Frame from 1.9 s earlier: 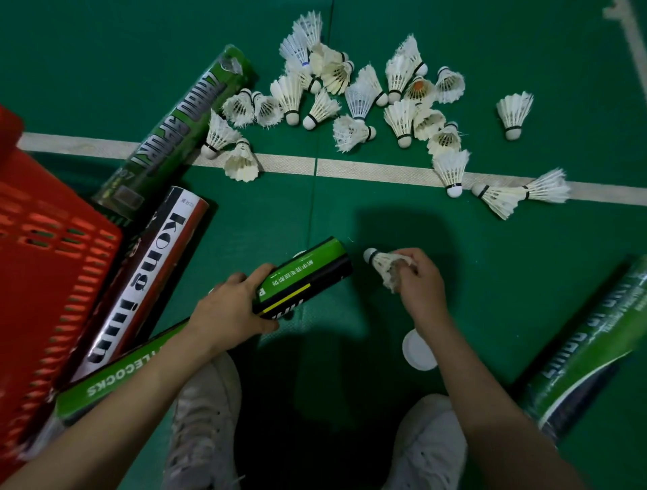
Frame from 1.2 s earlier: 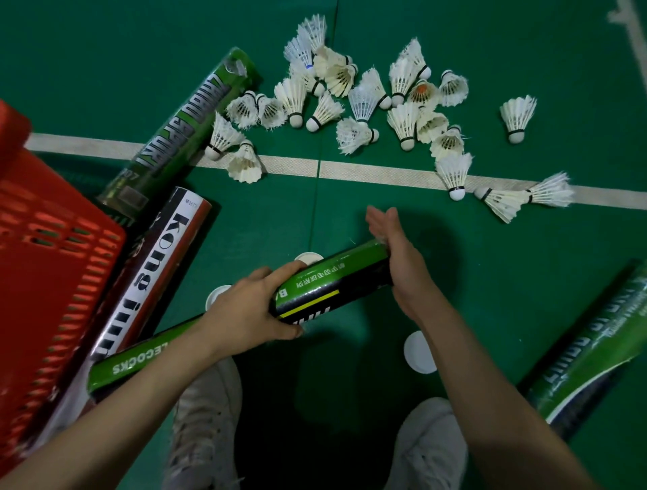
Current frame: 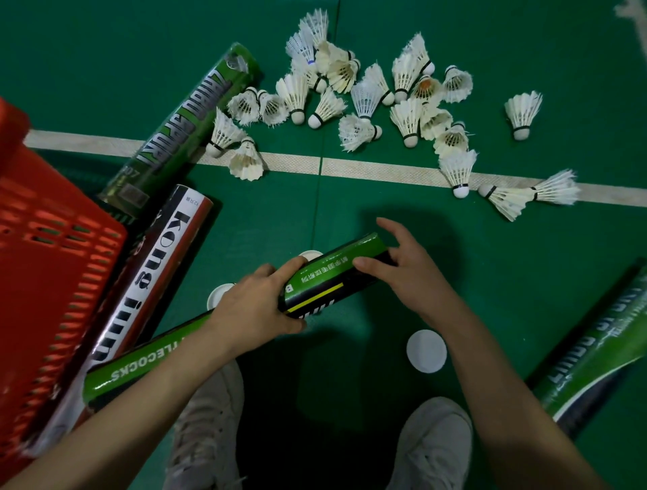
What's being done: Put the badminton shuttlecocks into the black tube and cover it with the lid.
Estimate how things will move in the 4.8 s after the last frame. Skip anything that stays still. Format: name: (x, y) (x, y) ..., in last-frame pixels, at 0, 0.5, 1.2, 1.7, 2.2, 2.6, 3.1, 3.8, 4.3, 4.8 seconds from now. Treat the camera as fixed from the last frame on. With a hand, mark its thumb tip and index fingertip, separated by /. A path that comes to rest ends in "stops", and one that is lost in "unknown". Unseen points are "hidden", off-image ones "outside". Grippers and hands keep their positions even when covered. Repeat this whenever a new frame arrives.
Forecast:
black and green shuttlecock tube: (241, 318) (271, 265) (311, 195) (297, 206) (285, 231) (278, 255) (258, 278) (220, 306) (244, 352) (258, 356)
white tube lid: (427, 351) (427, 351) (427, 351) (427, 351) (427, 351) (427, 351) (427, 351) (427, 351) (418, 346) (411, 281)
white shuttlecock: (458, 173) (458, 173) (450, 162) (435, 151) (411, 183) (401, 185) (401, 211) (402, 236) (404, 230) (404, 230)
left hand: (307, 318)/(309, 247) (330, 273)/(323, 211) (348, 240)/(345, 189) (331, 246)/(323, 191) (328, 272)/(327, 204) (327, 285)/(326, 214) (315, 296)/(317, 225) (295, 298)/(292, 233) (308, 341)/(319, 275) (311, 341)/(320, 275)
right hand: (353, 261)/(371, 218) (376, 203)/(386, 190) (452, 182)/(453, 151) (436, 153)/(442, 160) (424, 162)/(405, 185) (412, 171)/(395, 193) (376, 209)/(377, 214) (411, 230)/(412, 223) (394, 369)/(422, 321) (402, 271)/(400, 253)

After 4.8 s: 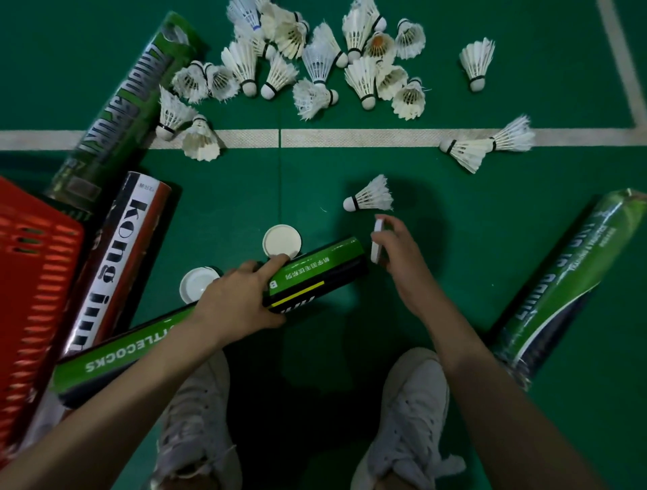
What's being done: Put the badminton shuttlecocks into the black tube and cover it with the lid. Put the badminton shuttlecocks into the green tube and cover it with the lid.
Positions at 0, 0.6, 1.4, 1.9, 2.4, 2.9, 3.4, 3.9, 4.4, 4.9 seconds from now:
black and green shuttlecock tube: (212, 321) (216, 296) (193, 308) (167, 313) (155, 302) stops
green tube with dark stripe: (571, 283) (571, 283) (571, 283) (571, 283) (571, 283) (571, 283) (571, 283) (551, 288) (504, 248) (374, 149)
white tube lid: (377, 240) (343, 205) hidden hidden hidden hidden hidden hidden hidden hidden
cream tube lid: (282, 241) (282, 241) (277, 240) (274, 240) (392, 201) stops
white recessed tube lid: (199, 285) (199, 285) (199, 285) (199, 285) (251, 232) (292, 191) (308, 163) stops
white shuttlecock: (370, 195) (370, 195) (370, 195) (370, 195) (370, 195) (360, 174) (339, 164) stops
left hand: (287, 311)/(289, 246) (280, 290)/(274, 221) (258, 291)/(240, 224) (198, 257)/(130, 219) (230, 291)/(212, 272) (279, 238)/(300, 201) (348, 223)/(363, 200) (429, 253)/(436, 235) (432, 268)/(433, 250) (431, 118)/(382, 117)
right hand: (368, 232)/(365, 215) (316, 207)/(324, 180) (297, 174)/(277, 195) (263, 269)/(256, 241) (270, 264)/(274, 243) (340, 223)/(355, 195) (405, 207)/(415, 189) (522, 279)/(573, 244) (482, 253)/(519, 265) (340, 185)/(374, 170)

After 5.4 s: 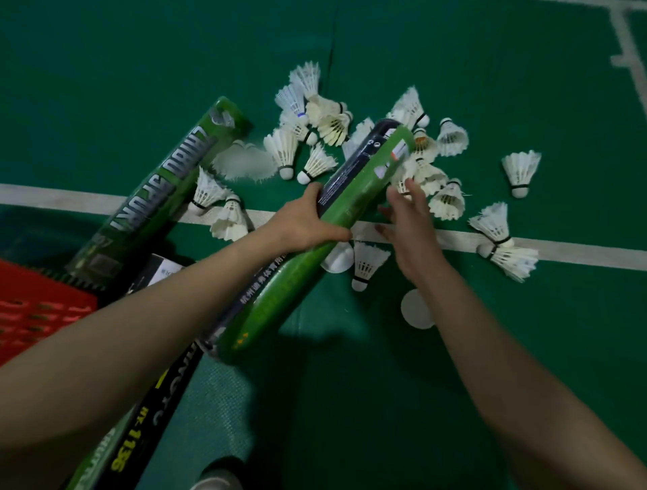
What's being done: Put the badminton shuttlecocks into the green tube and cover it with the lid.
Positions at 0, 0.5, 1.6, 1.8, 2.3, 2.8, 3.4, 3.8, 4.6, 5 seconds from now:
green tube with dark stripe: (308, 242) (309, 224) (322, 216) (320, 220) (294, 191) (290, 168) (313, 172) (338, 187) (294, 244) (296, 241)
white shuttlecock: (432, 179) (432, 179) (433, 177) (443, 177) (433, 175) (435, 127) (436, 127) hidden hidden hidden
white shuttlecock: (403, 180) (403, 180) (403, 180) (403, 180) (403, 180) (403, 180) (403, 180) (403, 180) (401, 184) (398, 126)
left hand: (352, 229)/(325, 181) (359, 218)/(338, 171) (388, 198)/(360, 148) (383, 200)/(356, 148) (360, 188)/(345, 131) (355, 183)/(350, 119) (370, 188)/(368, 120) (388, 186)/(371, 122) (349, 219)/(314, 165) (345, 225)/(312, 165)
right hand: (388, 189)/(402, 179) (376, 165)/(392, 164) (429, 181)/(429, 172) (435, 180)/(436, 171) (451, 177)/(449, 162) (446, 132)/(437, 127) (442, 138)/(434, 134) (444, 97)/(418, 112) (393, 178)/(394, 164) (409, 107)/(409, 101)

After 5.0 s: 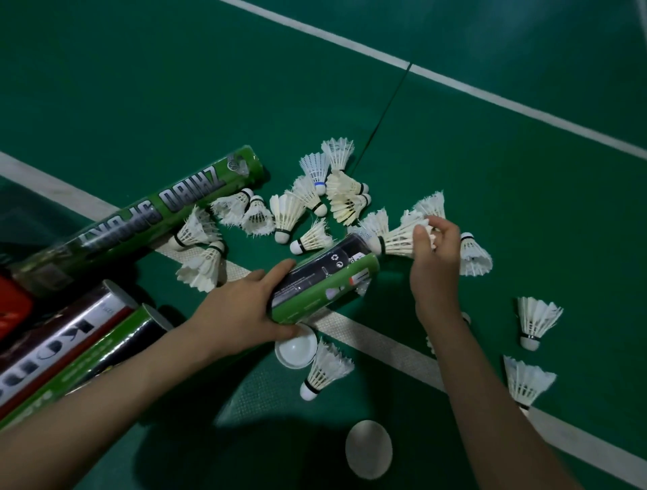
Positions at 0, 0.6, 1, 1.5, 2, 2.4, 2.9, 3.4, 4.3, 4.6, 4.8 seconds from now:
green tube with dark stripe: (238, 333) (194, 357) (194, 358) (219, 347) (210, 349) (210, 350) (208, 354) (189, 374) (202, 353) (198, 340) (198, 341)
white shuttlecock: (362, 287) (329, 277) (354, 261) hidden hidden hidden hidden hidden hidden hidden hidden
white shuttlecock: (312, 238) (312, 238) (312, 238) (312, 238) (312, 238) (312, 238) (312, 238) (312, 238) (312, 238) (318, 232) (334, 238)
left hand: (306, 327)/(296, 248) (268, 334)/(245, 264) (270, 337)/(251, 266) (293, 345)/(281, 266) (282, 338)/(263, 267) (284, 339)/(267, 269) (281, 347)/(269, 277) (261, 355)/(243, 285) (278, 328)/(249, 263) (266, 311)/(235, 253) (266, 318)/(240, 259)
right hand: (419, 224)/(421, 216) (336, 291)/(328, 255) (344, 270)/(371, 249) (362, 237)/(340, 243) (344, 253)/(356, 220) (376, 230)/(372, 236) (344, 246)/(335, 255) (319, 361)/(323, 333) (339, 242)/(333, 237) (316, 247)/(310, 245) (338, 236)/(334, 233)

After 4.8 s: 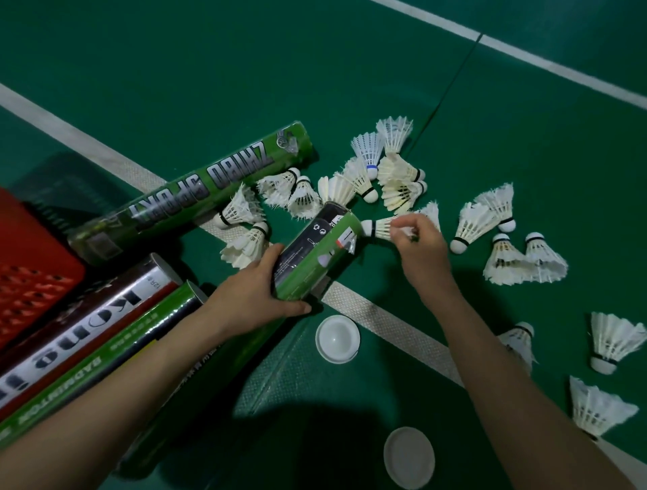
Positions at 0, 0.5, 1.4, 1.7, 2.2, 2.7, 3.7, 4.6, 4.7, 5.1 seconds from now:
green tube with dark stripe: (245, 325) (270, 328) (267, 337) (274, 339) (304, 331) (326, 331) (311, 331) (269, 334) (273, 337) (310, 334)
white shuttlecock: (429, 214) (429, 214) (442, 229) (428, 251) hidden hidden hidden hidden hidden hidden
white shuttlecock: (472, 225) (472, 225) (472, 225) (472, 225) (472, 225) (472, 225) (472, 225) (442, 233) (450, 227) hidden
left hand: (314, 309)/(289, 243) (345, 336)/(334, 259) (337, 336)/(321, 262) (345, 346)/(338, 263) (374, 344)/(370, 264) (397, 339)/(387, 266) (379, 342)/(374, 265) (343, 333)/(324, 260) (345, 337)/(330, 261) (377, 345)/(370, 264)
right hand: (395, 226)/(391, 223) (396, 223)/(379, 214) (444, 224)/(450, 222) (432, 236)/(423, 248) (457, 240)/(434, 228) (506, 258)/(512, 256) (452, 243)/(436, 229) (441, 233)/(451, 233) (464, 220)/(467, 227) (459, 248)/(443, 242)

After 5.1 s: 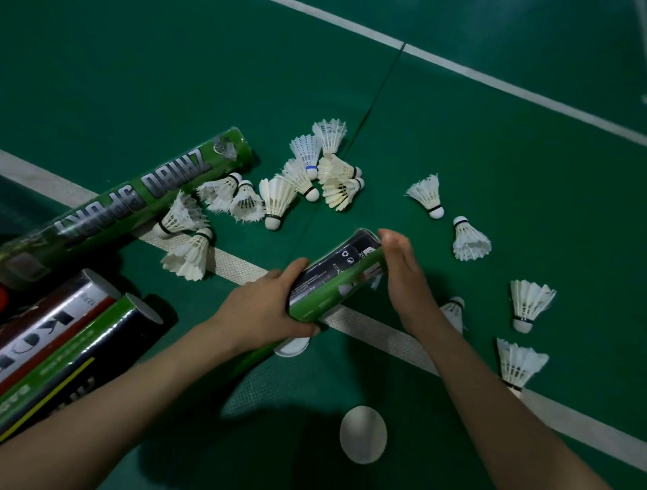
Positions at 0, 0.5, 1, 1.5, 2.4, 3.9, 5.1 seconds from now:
green tube with dark stripe: (258, 328) (311, 320) (296, 325) (331, 338) (305, 340) (271, 353) (288, 368)
white shuttlecock: (469, 238) (470, 233) (439, 253) hidden hidden hidden hidden
white shuttlecock: (530, 304) (530, 304) (530, 304) (530, 304) (458, 259) hidden hidden
white shuttlecock: (452, 314) (452, 314) (452, 314) (452, 314) (452, 314) (425, 283) hidden
white shuttlecock: (520, 365) (520, 365) (520, 365) (520, 365) hidden hidden (445, 282)
left hand: (322, 330)/(312, 256) (374, 327)/(364, 258) (358, 335)/(348, 262) (386, 352)/(384, 284) (367, 345)/(359, 268) (331, 366)/(337, 280) (355, 374)/(354, 292)
right hand: (387, 232)/(375, 229) (462, 237)/(475, 224) (450, 248)/(447, 238) (449, 264)/(437, 256) (478, 250)/(476, 236) (420, 245)/(389, 252) (451, 270)/(448, 255)

